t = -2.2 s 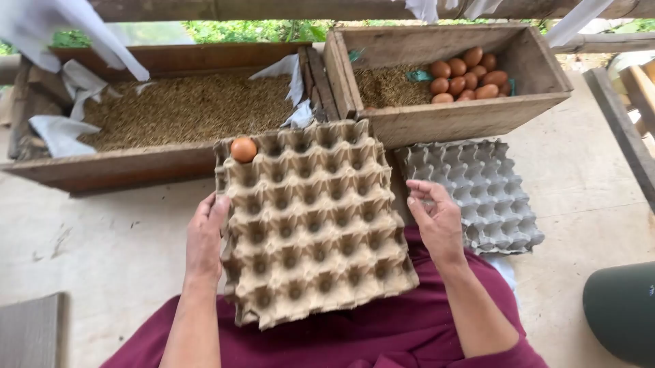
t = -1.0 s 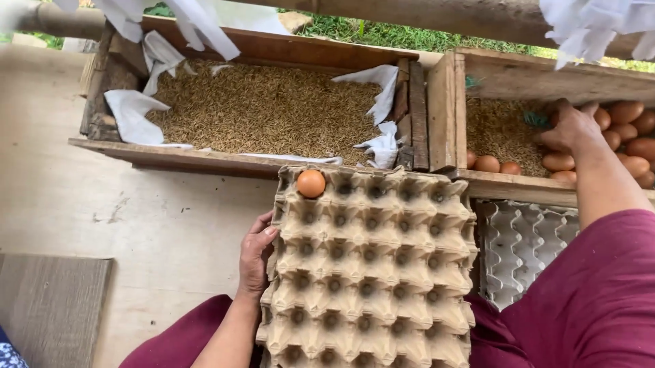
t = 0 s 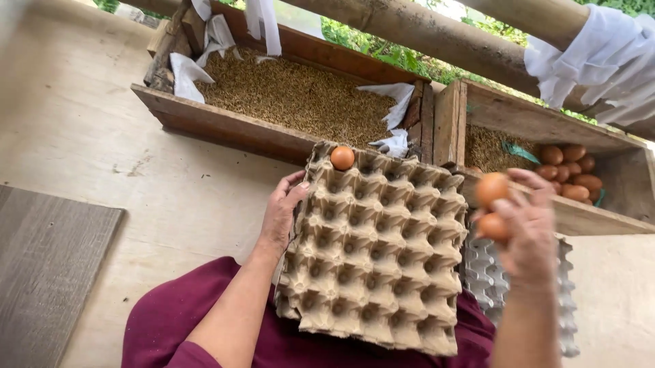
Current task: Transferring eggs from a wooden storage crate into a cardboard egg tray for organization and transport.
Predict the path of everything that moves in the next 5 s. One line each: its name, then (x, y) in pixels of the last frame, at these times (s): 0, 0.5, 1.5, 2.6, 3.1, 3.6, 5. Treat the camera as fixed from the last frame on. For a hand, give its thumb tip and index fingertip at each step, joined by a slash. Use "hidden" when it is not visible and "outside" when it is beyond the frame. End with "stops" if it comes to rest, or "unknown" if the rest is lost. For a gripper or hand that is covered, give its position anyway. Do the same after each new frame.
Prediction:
brown cardboard egg tray: (374, 248) (370, 250) (370, 246) (378, 242) (362, 239) (351, 236) (384, 246)
brown egg: (492, 190) (352, 191) (335, 181) stops
brown egg: (494, 227) (371, 206) (377, 162) (368, 163) stops
left hand: (310, 186)/(307, 172) (333, 212)/(331, 179) (330, 216)/(334, 177) (311, 218)/(320, 181) unknown
right hand: (496, 203)/(513, 174) (347, 208)/(353, 179) (367, 176)/(370, 142) (552, 158)/(548, 150) (508, 186)/(509, 172) (554, 163)/(558, 166) (517, 156)/(523, 148)

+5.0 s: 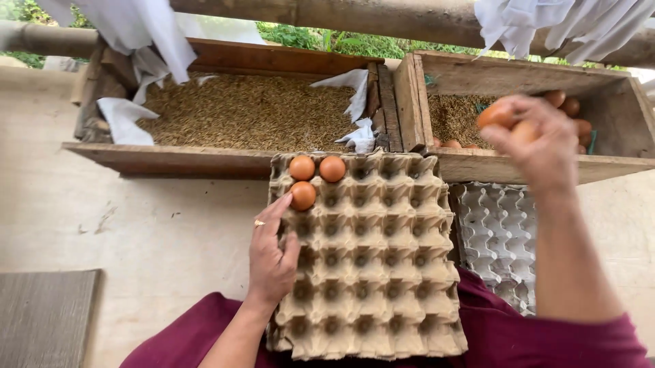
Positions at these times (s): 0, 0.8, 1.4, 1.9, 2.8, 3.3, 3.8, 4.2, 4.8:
brown cardboard egg tray: (363, 254) (358, 250) (360, 244) (360, 246) (364, 249) (352, 235) (350, 237) (348, 237) (362, 257)
brown egg: (496, 118) (294, 239) (304, 230) stops
light brown egg: (526, 132) (345, 202) (331, 195) stops
brown egg: hidden hidden hidden hidden hidden (529, 109) (512, 115) (505, 118) (517, 127)
left hand: (292, 233)/(289, 197) (311, 246)/(288, 218) (312, 240)/(300, 214) (307, 237)/(300, 214) (314, 234)/(321, 215) (297, 237)/(306, 223) (294, 239)/(303, 228) (293, 237)/(301, 226) (312, 237)/(320, 218)
right hand: (483, 127)/(487, 116) (331, 218)/(335, 184) (331, 211)/(319, 190) (329, 209)/(316, 187) (549, 102)/(536, 103) (517, 130)/(539, 97) (501, 125)/(512, 100) (502, 134)/(500, 108) (526, 116)/(557, 79)

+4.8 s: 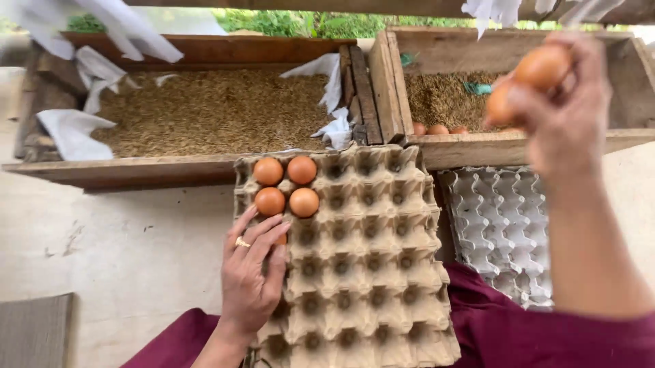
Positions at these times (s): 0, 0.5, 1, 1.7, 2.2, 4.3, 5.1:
brown cardboard egg tray: (343, 261) (342, 253) (342, 253) (342, 253) (342, 253) (333, 236) (345, 256)
brown egg: (504, 104) (284, 307) (239, 274) (278, 269) (273, 269) (272, 277) (272, 277)
brown egg: (542, 67) (305, 274) (316, 226) (304, 231) (300, 237) (307, 239) (307, 239)
brown egg: hidden hidden hidden hidden hidden (586, 83) (350, 336)
left hand: (280, 247)/(288, 225) (302, 314)/(285, 273) (250, 284)/(234, 253) (288, 283)/(271, 255) (281, 282)/(269, 256) (288, 282)/(277, 253) (352, 363)/(346, 322)
right hand: (513, 91)/(547, 44) (279, 299)/(302, 251) (303, 241)/(304, 210) (310, 248)/(288, 219) (305, 250)/(291, 224) (575, 89)/(589, 74) (348, 357)/(335, 312)

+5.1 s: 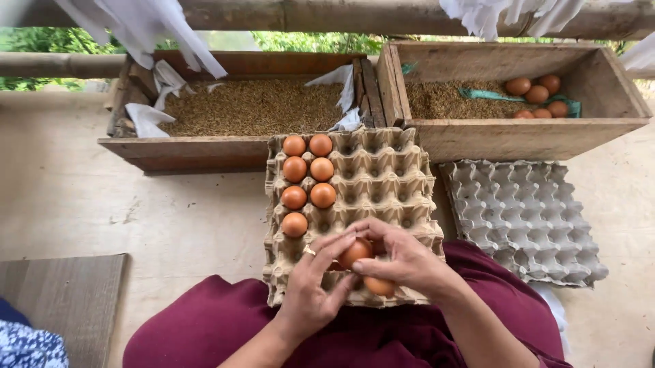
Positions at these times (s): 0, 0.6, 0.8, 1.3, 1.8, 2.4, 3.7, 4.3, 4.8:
brown cardboard egg tray: (353, 215) (353, 215) (353, 215) (353, 215) (353, 215) (353, 215) (356, 208) (334, 219) (336, 216)
brown egg: (355, 252) (296, 221) (311, 185) (311, 207) (326, 228) (323, 229) stops
brown egg: (379, 284) (384, 216) (375, 201) (357, 215) (346, 227) (349, 222) (351, 228) stops
brown egg: hidden hidden hidden hidden hidden hidden (522, 62) (515, 79) (503, 100)
left hand: (356, 272)/(352, 237) (308, 233)/(286, 210) (321, 191)/(305, 163) (326, 221)/(311, 191) (327, 240)/(326, 215) (324, 238)/(323, 213) (365, 244)/(362, 219) (340, 265)/(344, 251) unknown
right hand: (353, 270)/(344, 240) (388, 226)/(371, 199) (367, 216)/(365, 188) (355, 236)/(348, 205) (358, 233)/(353, 227) (357, 231)/(345, 212) (467, 160)/(471, 142) (520, 74)/(533, 70) (495, 107)/(508, 92)

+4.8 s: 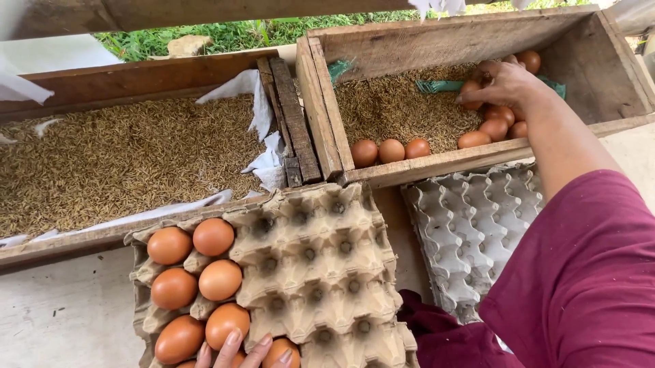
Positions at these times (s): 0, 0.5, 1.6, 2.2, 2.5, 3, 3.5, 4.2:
brown cardboard egg tray: (272, 298) (272, 299) (287, 323) stops
light brown egg: hidden hidden hidden (238, 341) (241, 333) (243, 332) (244, 330) (253, 331)
brown egg: (472, 94) (469, 88) outside (286, 315) (270, 282) (266, 266) (265, 268) (264, 277)
right hand: (461, 101)/(474, 75) (460, 107)/(469, 81) outside (280, 312)/(289, 265) (273, 286)/(264, 253) (271, 271)/(258, 249) (266, 268)/(254, 252) outside/(200, 367)

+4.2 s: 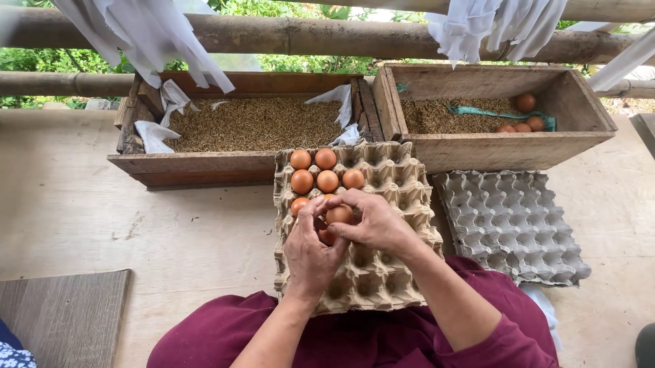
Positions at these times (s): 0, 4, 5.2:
brown cardboard egg tray: (354, 226) (345, 212) (361, 229)
light brown egg: (339, 215) (350, 158) (350, 158)
brown egg: hidden (529, 99) (341, 264)
brown egg: hidden (545, 78) (360, 228)
left hand: (347, 221)/(323, 196) (341, 254)/(346, 241) (348, 222)/(359, 216)
right hand: (327, 229)/(323, 203) (522, 113)/(526, 91) (356, 245)/(353, 218)

